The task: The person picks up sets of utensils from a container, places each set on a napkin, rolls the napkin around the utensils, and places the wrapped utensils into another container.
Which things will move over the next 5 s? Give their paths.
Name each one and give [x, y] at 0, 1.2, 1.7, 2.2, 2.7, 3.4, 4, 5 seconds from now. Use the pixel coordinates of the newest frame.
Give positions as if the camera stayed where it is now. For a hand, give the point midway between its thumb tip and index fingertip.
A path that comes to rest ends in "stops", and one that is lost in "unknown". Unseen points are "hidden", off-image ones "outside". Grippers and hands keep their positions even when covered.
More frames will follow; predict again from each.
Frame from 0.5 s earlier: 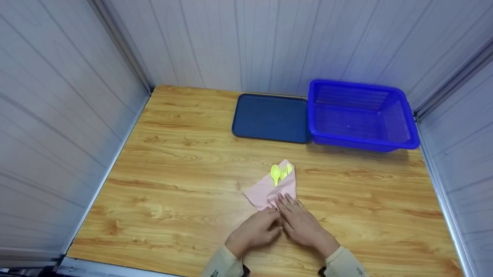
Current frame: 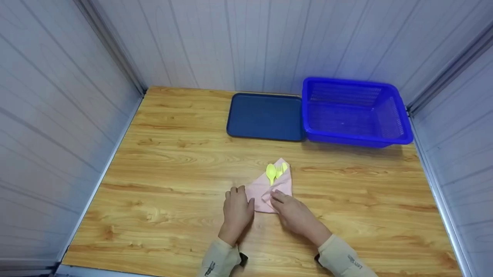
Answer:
pink napkin with yellow utensils: [273, 187] [279, 185] stops
left hand: [246, 192] [267, 184] [275, 186] [278, 187] [278, 197] [282, 198] [284, 196] [277, 189]
right hand: [271, 202] [272, 200] [276, 198] [278, 192] [284, 189] [292, 188] [292, 191] [285, 190]

